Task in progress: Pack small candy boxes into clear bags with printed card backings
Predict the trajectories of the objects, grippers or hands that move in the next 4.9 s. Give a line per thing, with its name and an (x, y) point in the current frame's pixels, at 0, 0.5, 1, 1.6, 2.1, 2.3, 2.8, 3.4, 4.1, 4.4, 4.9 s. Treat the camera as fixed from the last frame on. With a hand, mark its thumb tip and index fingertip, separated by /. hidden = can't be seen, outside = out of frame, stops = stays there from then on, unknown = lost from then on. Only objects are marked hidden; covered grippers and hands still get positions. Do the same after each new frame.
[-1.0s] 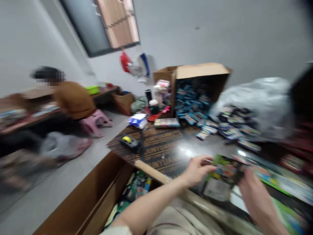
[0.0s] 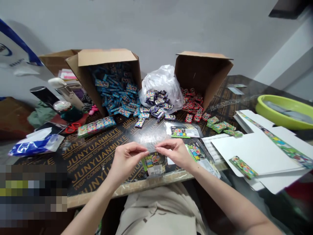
clear package with green and black print: (155, 163) (146, 158) (134, 160) (130, 160) (128, 162) (128, 162) (131, 162) (134, 161) (121, 159) (122, 155) (128, 151)
blue candy box: (140, 123) (140, 123) (139, 125) (149, 145) (134, 148) (136, 152) (158, 153) (155, 158) hidden hidden hidden
purple candy box: (144, 116) (144, 116) (139, 116) (140, 132) (147, 142) (147, 142) (147, 142) (147, 142) (146, 139) (147, 136) (144, 144)
left hand: (149, 154)/(149, 154) (130, 148)/(130, 147) (131, 162)/(130, 150) (141, 161)/(140, 148) (133, 152)/(133, 148) (137, 154)/(140, 153) (139, 174)/(144, 152) (141, 170)/(141, 145) (130, 165)/(127, 143) (130, 162)/(126, 139) (136, 158)/(131, 135)
right hand: (158, 149)/(155, 149) (169, 145)/(167, 134) (138, 124)/(140, 115) (141, 139)/(142, 126) (132, 154)/(129, 137) (139, 167)/(135, 138) (157, 165)/(156, 144) (156, 169)/(153, 147) (149, 147)/(144, 129) (149, 146)/(146, 130) (147, 153)/(149, 131)

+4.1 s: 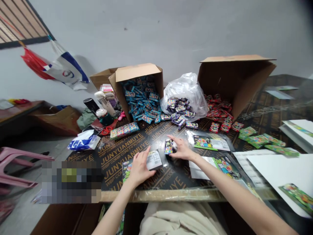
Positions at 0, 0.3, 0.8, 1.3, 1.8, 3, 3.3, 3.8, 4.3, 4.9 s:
clear package with green and black print: (146, 163) (147, 160) (153, 157) (154, 164) (149, 164) (162, 160) (161, 161) (159, 166) (159, 163) (163, 157)
red candy box: hidden hidden hidden (216, 126) (179, 156) (179, 155) hidden hidden hidden hidden
green candy box: (297, 197) (297, 197) (297, 197) (297, 197) (297, 197) (297, 197) outside (196, 172) (187, 160) (166, 141)
left hand: (153, 170)/(151, 148) (154, 167)/(151, 144) (159, 164)/(155, 140) (158, 168)/(159, 150) (178, 153)/(177, 154) (165, 166)/(161, 144) (166, 165)/(162, 149) (199, 170)/(201, 170) (173, 173)/(168, 153) (167, 159)/(159, 142)
right hand: (171, 155)/(167, 136) (172, 154)/(170, 137) (171, 161)/(173, 139) (213, 127)/(213, 114) (184, 145)/(172, 154) (181, 166)/(183, 145) (258, 174)/(271, 156) (210, 165)/(201, 153) (189, 170)/(189, 152) (180, 150)/(185, 133)

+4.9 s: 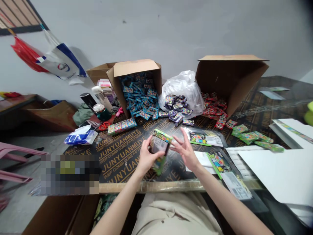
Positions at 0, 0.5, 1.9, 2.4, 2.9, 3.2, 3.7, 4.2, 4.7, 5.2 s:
clear package with green and black print: (159, 151) (170, 160) (176, 163) (174, 165) (175, 165) (174, 165) (157, 164) (151, 160) stops
left hand: (163, 153)/(156, 138) (161, 144)/(163, 144) (172, 148)/(179, 147) (174, 151)/(174, 152) (170, 152)/(173, 153) (175, 150)/(173, 153) (164, 151)/(161, 141) (198, 159)/(195, 155) (194, 157)/(192, 156) (194, 158)/(192, 157)
right hand: (175, 145)/(181, 129) (175, 139)/(178, 132) (204, 152)/(204, 153) (203, 146)/(204, 147) (174, 147)/(178, 148) (171, 146)/(175, 147) (205, 150)/(207, 146) (207, 156)/(208, 153) (204, 154)/(204, 156) (204, 155)/(205, 158)

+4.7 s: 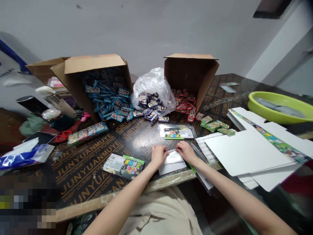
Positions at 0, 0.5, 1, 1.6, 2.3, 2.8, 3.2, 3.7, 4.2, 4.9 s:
clear package with green and black print: (124, 166) (124, 166) (124, 166) (127, 166) (136, 169) (138, 169) (107, 133) (84, 130) (91, 126) (86, 131)
white sticker sheet: (173, 161) (173, 162) (172, 162) (170, 162) (170, 162) (170, 162) (170, 162) (170, 162) (168, 162) (142, 160)
left hand: (169, 154)/(167, 153) (168, 154)/(167, 154) (166, 156)/(164, 149) (131, 154)/(133, 142) (133, 155)/(132, 155) (137, 152)/(132, 154) (106, 143)/(106, 135) (95, 131)/(94, 131) (99, 123)/(96, 124) (137, 163)/(136, 153)
right hand: (178, 149)/(178, 151) (177, 150)/(178, 153) (184, 143)/(182, 144) (178, 131)/(179, 133) (131, 148)/(129, 135) (135, 149)/(132, 136) (159, 132)/(161, 125) (175, 145)/(174, 143) (172, 156)/(172, 150) (153, 166)/(160, 143)

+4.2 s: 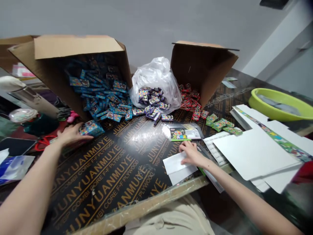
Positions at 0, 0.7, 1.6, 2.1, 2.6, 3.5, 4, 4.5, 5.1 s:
clear package with green and black print: (83, 131) (77, 137) stops
white sticker sheet: (179, 168) (158, 182) (177, 206) (176, 200) (186, 233) (197, 223) (184, 184) (189, 163) (185, 170)
clear package with green and black print: (209, 170) (209, 170) (209, 170) (209, 170) (209, 170) (209, 170) (206, 169) (202, 167) (197, 161)
left hand: (93, 127)/(89, 127) (152, 181)/(147, 166) (156, 188)/(147, 170) (162, 191)/(159, 182) (159, 188)/(156, 188) (165, 184)/(161, 185) (160, 165)/(155, 168) (171, 151)/(169, 151) (165, 151)/(162, 146)
right hand: (182, 162)/(182, 154) (172, 183)/(177, 154) (186, 183)/(179, 161) (183, 187)/(176, 172) (184, 183)/(183, 182) (184, 174)/(183, 178) (202, 166)/(205, 145) (199, 157)/(190, 139) (183, 138)/(182, 127)

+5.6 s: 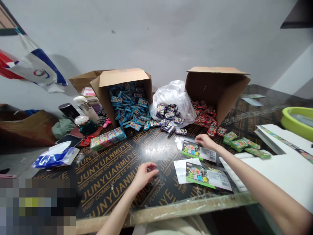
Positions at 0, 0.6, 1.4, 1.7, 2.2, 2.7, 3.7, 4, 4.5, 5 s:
clear package with green and black print: (199, 151) (196, 147) (163, 181) (162, 196) (158, 207) (160, 208) (163, 178) (163, 178) (160, 187) (159, 195)
left hand: (159, 171)/(157, 168) (154, 180)/(152, 178) (154, 169)/(171, 162) (161, 189)/(170, 178) (168, 217)/(168, 189) (155, 190)/(156, 199) (158, 172)/(160, 165) (163, 170)/(163, 162) (153, 167)/(155, 164) (155, 179)/(154, 177)
right hand: (195, 142)/(196, 143) (197, 138)/(195, 139) (170, 164)/(173, 162) (168, 179)/(172, 162) (168, 207)/(163, 190) (165, 173)/(161, 174) (173, 157)/(168, 160) (171, 151)/(166, 157) (168, 164)/(165, 163) (165, 177)/(163, 176)

